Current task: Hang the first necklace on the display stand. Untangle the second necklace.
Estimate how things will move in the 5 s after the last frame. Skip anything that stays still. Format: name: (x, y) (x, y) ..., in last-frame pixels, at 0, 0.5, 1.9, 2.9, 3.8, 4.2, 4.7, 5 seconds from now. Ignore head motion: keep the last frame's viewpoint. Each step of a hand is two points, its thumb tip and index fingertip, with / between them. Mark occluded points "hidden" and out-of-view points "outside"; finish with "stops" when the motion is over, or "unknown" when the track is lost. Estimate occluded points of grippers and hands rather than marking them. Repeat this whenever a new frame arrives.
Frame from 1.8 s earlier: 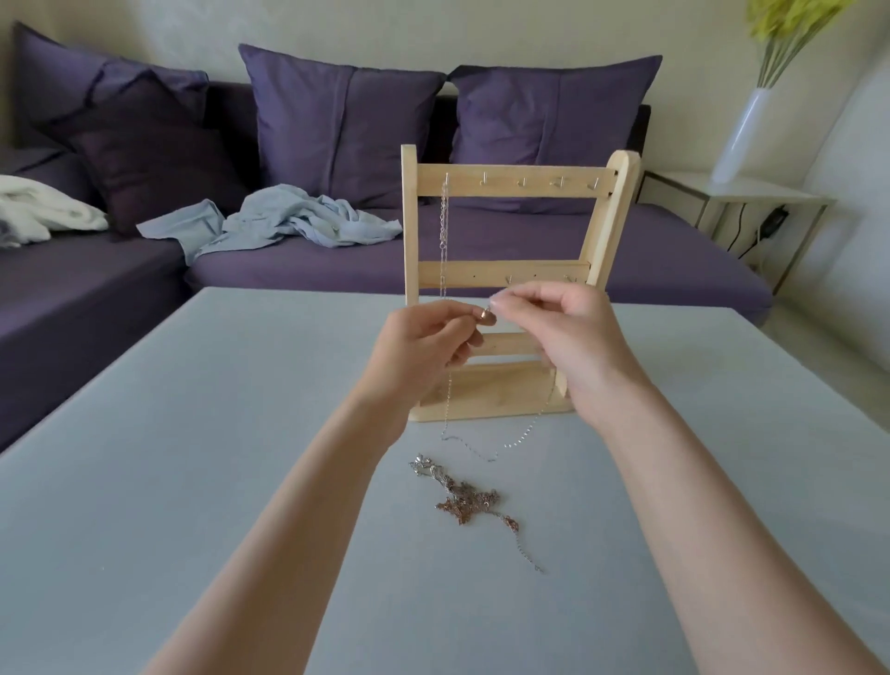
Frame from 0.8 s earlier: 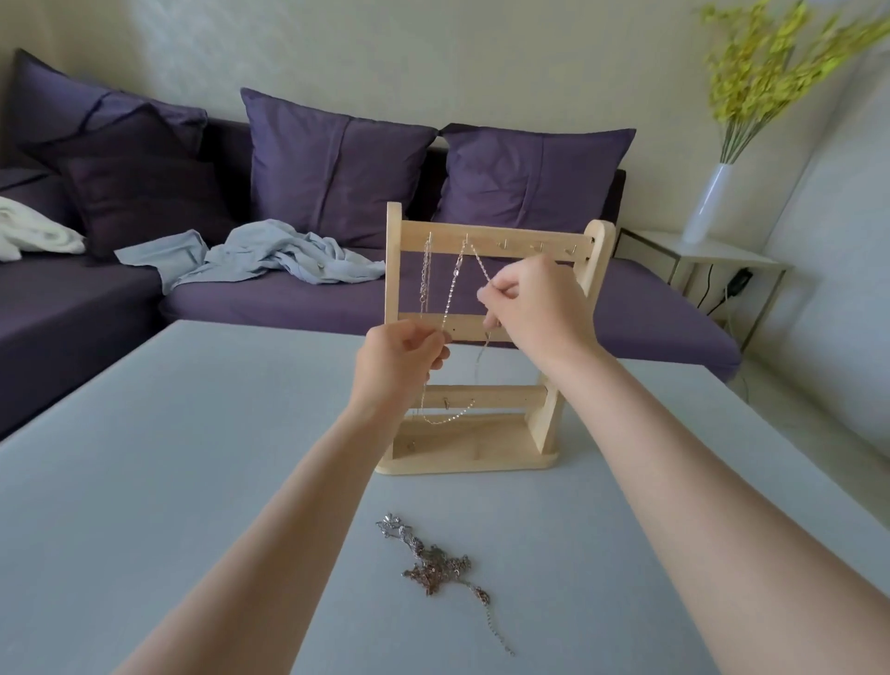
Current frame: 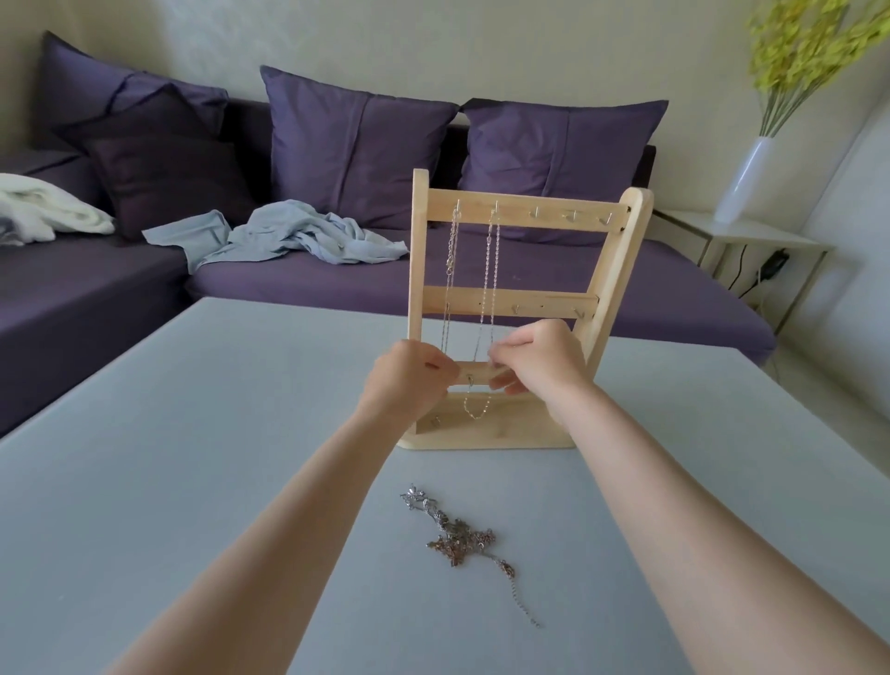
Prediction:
silver double-chain pendant necklace: (427, 507) (456, 535) (429, 537) (464, 490) (467, 515) (483, 505) (465, 504) (448, 492)
left hand: (448, 369)/(461, 380) (464, 539)/(463, 513) (403, 525)/(406, 518) (434, 460)/(453, 461) (468, 477)/(462, 478) (480, 488)/(482, 486) (464, 471)/(473, 486) (445, 459)/(456, 478)
right hand: (498, 352)/(493, 360) (488, 546)/(461, 545) (510, 513)/(490, 503) (474, 469)/(469, 463) (477, 496)/(473, 466) (484, 487)/(486, 464) (471, 472)/(475, 448) (459, 461)/(448, 458)

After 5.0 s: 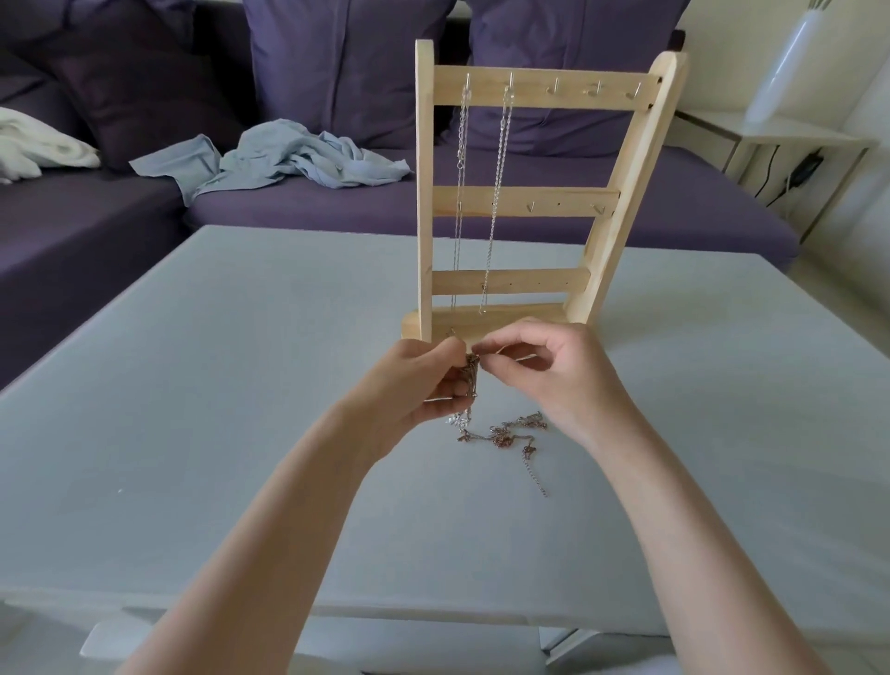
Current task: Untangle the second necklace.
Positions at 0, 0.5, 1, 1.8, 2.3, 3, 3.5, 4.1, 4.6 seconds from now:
silver double-chain pendant necklace: (469, 385) (470, 392) (483, 397) (477, 404) (523, 399) (470, 407) (475, 397) (471, 381) (476, 399)
left hand: (464, 358)/(476, 374) (465, 358)/(477, 377) (481, 370)/(473, 362) (481, 365)/(484, 387) (456, 362)/(467, 371) (476, 359)/(489, 354) (473, 349)/(478, 342) (467, 342)/(470, 345) (478, 368)/(475, 368)
right hand: (479, 356)/(468, 352) (474, 368)/(467, 363) (489, 361)/(500, 351) (479, 370)/(473, 376) (523, 326)/(529, 350) (482, 360)/(464, 358) (485, 348)/(478, 346) (482, 337)/(472, 336) (488, 366)/(481, 368)

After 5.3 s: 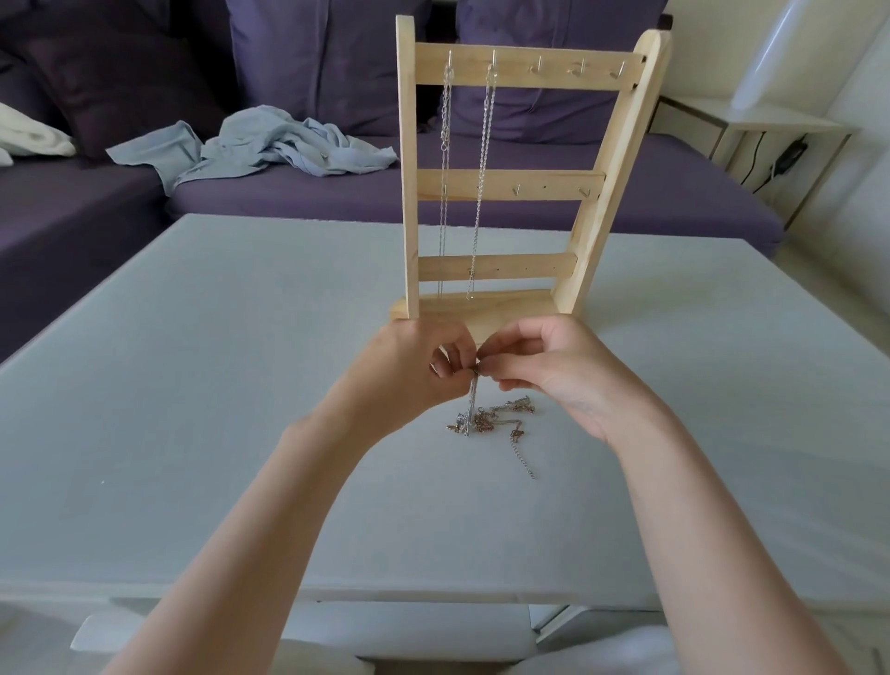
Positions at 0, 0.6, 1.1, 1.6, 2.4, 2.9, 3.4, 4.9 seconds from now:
silver double-chain pendant necklace: (473, 392) (491, 386) (489, 396) (488, 379) (481, 356) (477, 360) (490, 351) (476, 340)
left hand: (465, 372)/(469, 371) (486, 352)/(487, 354) (495, 376)/(491, 377) (488, 338)/(487, 345) (471, 319)/(474, 327) (467, 324)/(465, 332) (475, 327)/(473, 333) (376, 322)/(395, 316)
right hand: (475, 369)/(477, 357) (492, 340)/(522, 327) (489, 367)/(506, 344) (487, 338)/(522, 322) (480, 324)/(505, 305) (480, 325)/(515, 303) (487, 321)/(525, 312) (545, 336)/(533, 349)

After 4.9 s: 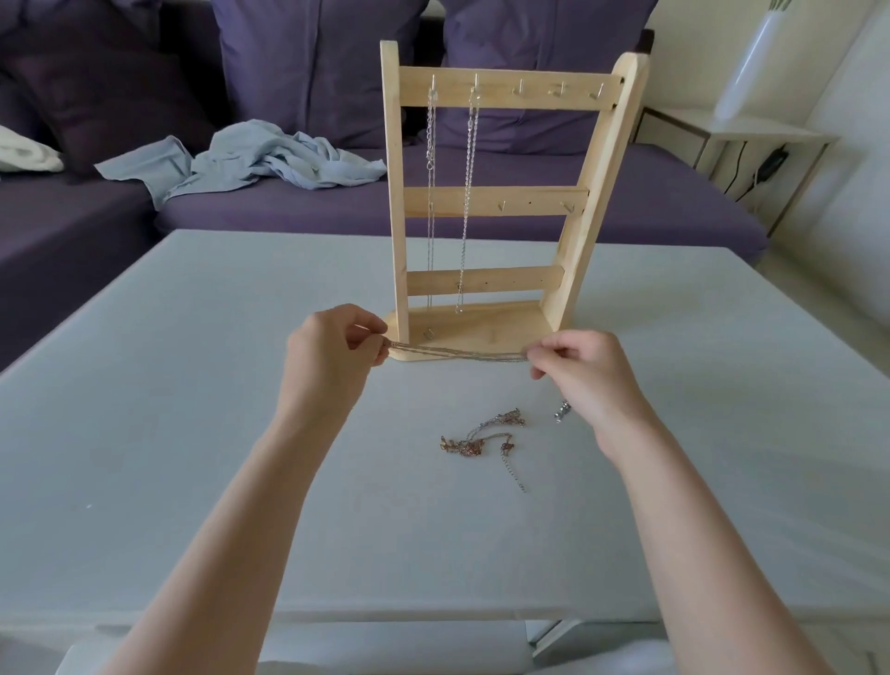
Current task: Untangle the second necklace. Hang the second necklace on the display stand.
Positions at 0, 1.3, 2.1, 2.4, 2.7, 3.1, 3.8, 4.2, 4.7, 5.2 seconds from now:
silver double-chain pendant necklace: (466, 355) (506, 405) (473, 412) (537, 404) (559, 360) (506, 294) (501, 221) stops
left hand: (366, 338)/(385, 333) (483, 352)/(489, 348) (493, 302)/(513, 304) (518, 232)/(538, 268) (561, 154)/(566, 176) (542, 132)/(555, 173) (488, 94)/(516, 110) (472, 133)/(496, 150) (483, 261)/(497, 273) (481, 329)/(482, 328)
right hand: (534, 349)/(523, 362) (513, 348)/(508, 350) (504, 329)/(496, 332) (543, 231)/(535, 243) (553, 179)/(547, 186) (578, 132)/(556, 148) (540, 46)/(537, 70) (540, 67)/(540, 99) (513, 251)/(515, 268) (490, 333)/(485, 328)

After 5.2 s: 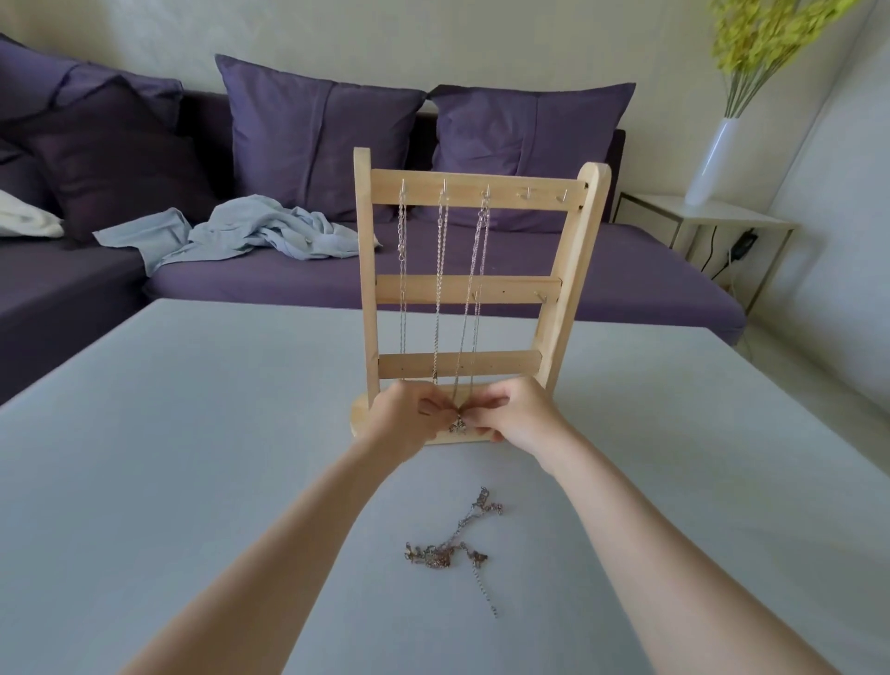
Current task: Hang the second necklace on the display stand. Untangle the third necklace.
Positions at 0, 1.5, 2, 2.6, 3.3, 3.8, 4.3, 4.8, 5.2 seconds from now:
rose-gold charm chain: (441, 555) (464, 549) (419, 538) (442, 540) (448, 543) (454, 544) (461, 543) (463, 545) (475, 524)
small silver chain bracelet: (480, 507) (462, 516) (463, 516) (474, 516) (477, 524) (476, 532) (474, 526) stops
left hand: (454, 416)/(455, 415) (446, 552)/(440, 542) (403, 517)/(407, 520) (450, 471)/(476, 489) (449, 502)/(463, 489) (455, 503)/(454, 490) (462, 503)/(464, 508) (462, 512)/(469, 521) (474, 477)/(471, 477)
right hand: (463, 420)/(457, 416) (475, 518)/(464, 519) (482, 530)/(487, 531) (499, 415)/(499, 416) (482, 514)/(475, 513) (460, 507)/(455, 513) (470, 492)/(464, 500) (460, 517)/(472, 519) (472, 477)/(482, 492)

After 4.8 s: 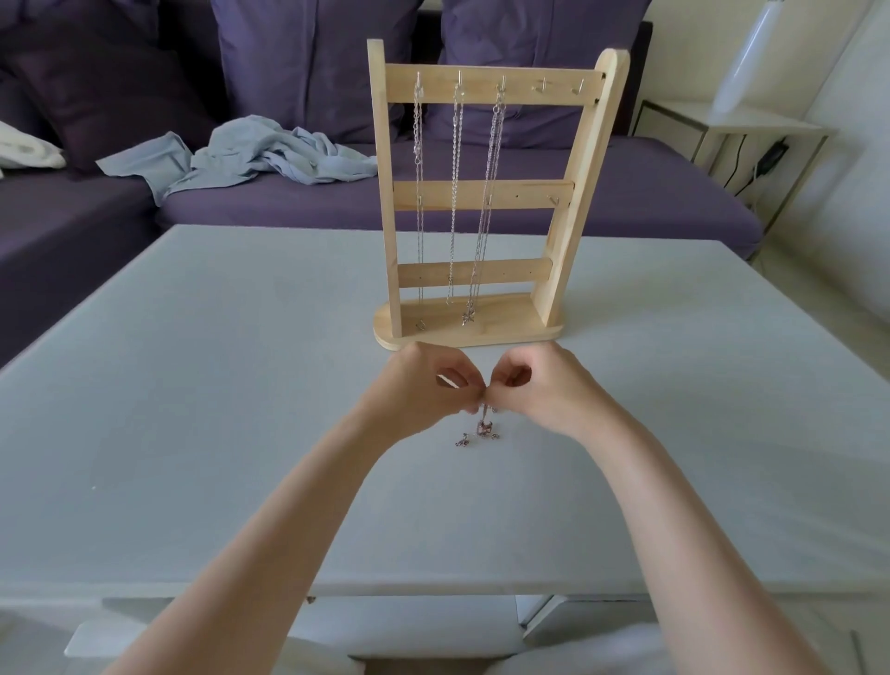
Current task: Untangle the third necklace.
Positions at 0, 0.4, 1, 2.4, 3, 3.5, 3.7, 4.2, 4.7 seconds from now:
rose-gold charm chain: (481, 418) (491, 399) (475, 384) (459, 368) (474, 378) (482, 342) (500, 361) (514, 359) (513, 425)
left hand: (479, 391)/(486, 396) (491, 360)/(488, 358) (479, 340)/(478, 351) (455, 332)/(448, 340) (476, 356)/(467, 345) (457, 338)/(447, 335) (466, 377)/(458, 369) (482, 387)/(489, 380) (429, 388)/(443, 392)
right hand: (478, 396)/(488, 397) (488, 363)/(498, 370) (471, 347)/(467, 358) (459, 341)/(461, 344) (481, 347)/(497, 322) (512, 326)/(535, 314) (532, 322)/(554, 313) (526, 340)/(528, 321) (521, 390)/(503, 389)

